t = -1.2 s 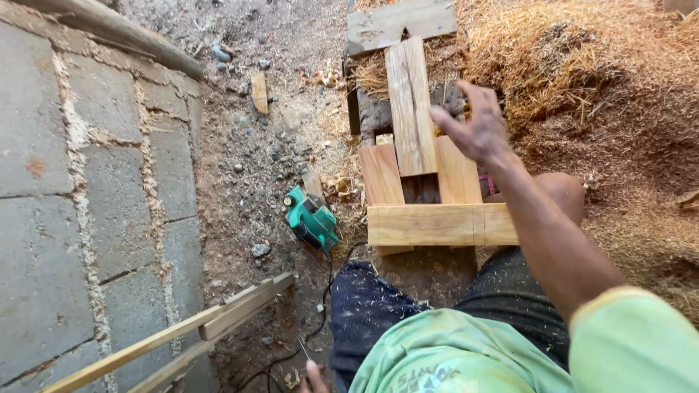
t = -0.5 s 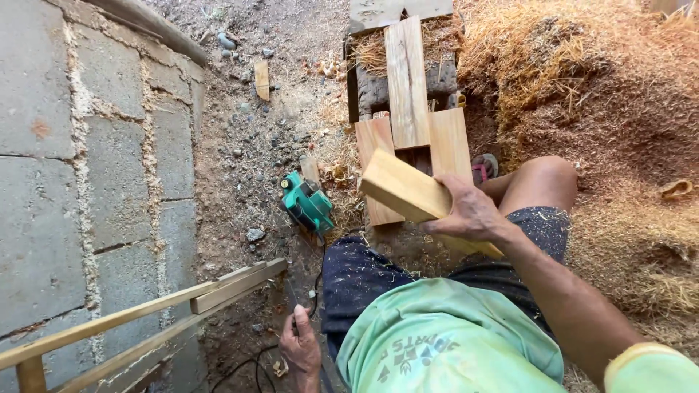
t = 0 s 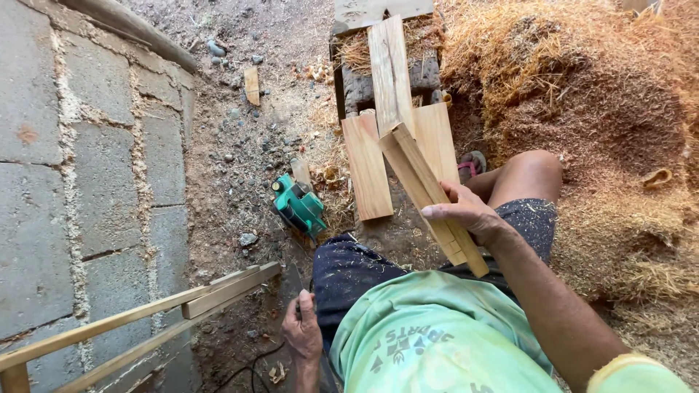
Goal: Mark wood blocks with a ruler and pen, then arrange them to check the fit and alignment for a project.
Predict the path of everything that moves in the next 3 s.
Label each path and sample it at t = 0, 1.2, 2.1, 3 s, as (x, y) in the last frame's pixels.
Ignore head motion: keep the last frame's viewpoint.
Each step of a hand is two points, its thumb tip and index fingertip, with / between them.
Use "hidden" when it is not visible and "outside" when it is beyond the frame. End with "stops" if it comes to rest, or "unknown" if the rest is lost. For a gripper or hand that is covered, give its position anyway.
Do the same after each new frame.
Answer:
yellowish wood block: (439, 196) (418, 184) (410, 233) (404, 238)
pinkish wood block: (422, 201) (419, 195) (419, 195) (415, 184)
right hand: (426, 213)/(420, 193) (397, 192)/(368, 175) (386, 250)/(360, 226) (429, 173)/(410, 179)

